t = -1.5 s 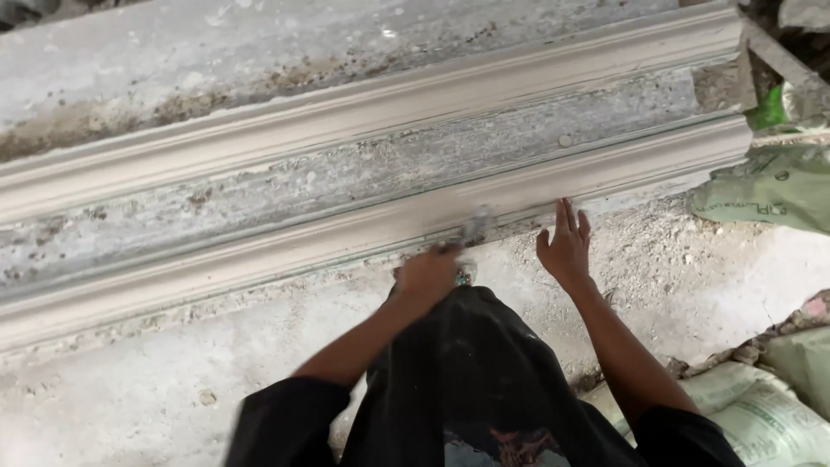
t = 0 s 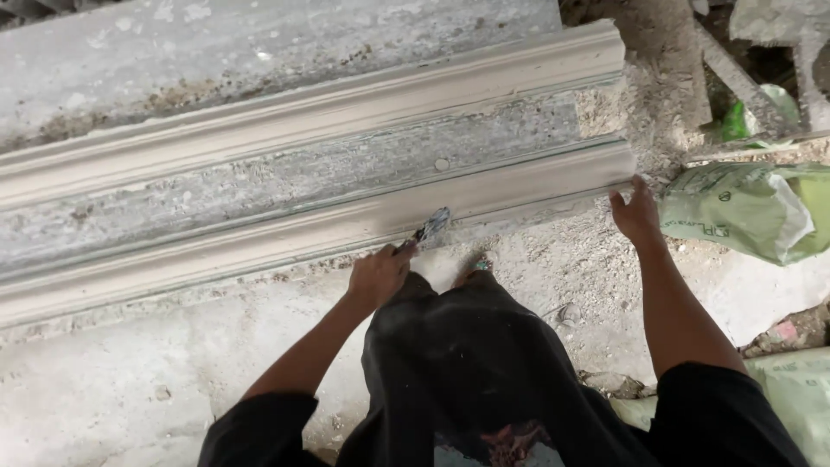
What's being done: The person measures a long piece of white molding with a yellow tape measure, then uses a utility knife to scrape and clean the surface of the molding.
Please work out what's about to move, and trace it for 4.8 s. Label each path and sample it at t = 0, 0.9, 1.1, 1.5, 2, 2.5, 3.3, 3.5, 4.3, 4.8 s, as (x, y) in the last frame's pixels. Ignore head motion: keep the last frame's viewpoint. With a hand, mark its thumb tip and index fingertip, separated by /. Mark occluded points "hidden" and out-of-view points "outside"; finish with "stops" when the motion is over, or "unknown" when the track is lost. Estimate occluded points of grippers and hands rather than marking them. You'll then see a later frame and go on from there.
metal scraper with dark handle: (424, 231) (478, 223) (517, 210) (536, 207) (562, 200) (588, 194) (372, 275) (292, 321) (74, 441) outside
left hand: (404, 265)/(412, 252) (464, 250)/(475, 237) (501, 247)/(502, 229) (525, 236)/(532, 225) (547, 229)/(551, 221) (572, 223)/(577, 216) (379, 297)/(355, 277) (309, 334)/(285, 324) (74, 454)/(92, 439) outside
right hand: (610, 190)/(637, 172) (623, 204)/(641, 176) (617, 202)/(637, 175) (614, 204)/(626, 177) (613, 207)/(617, 182) (619, 213)/(612, 183) (514, 267)/(515, 265) (432, 270)/(447, 277) (119, 384)/(138, 381) outside

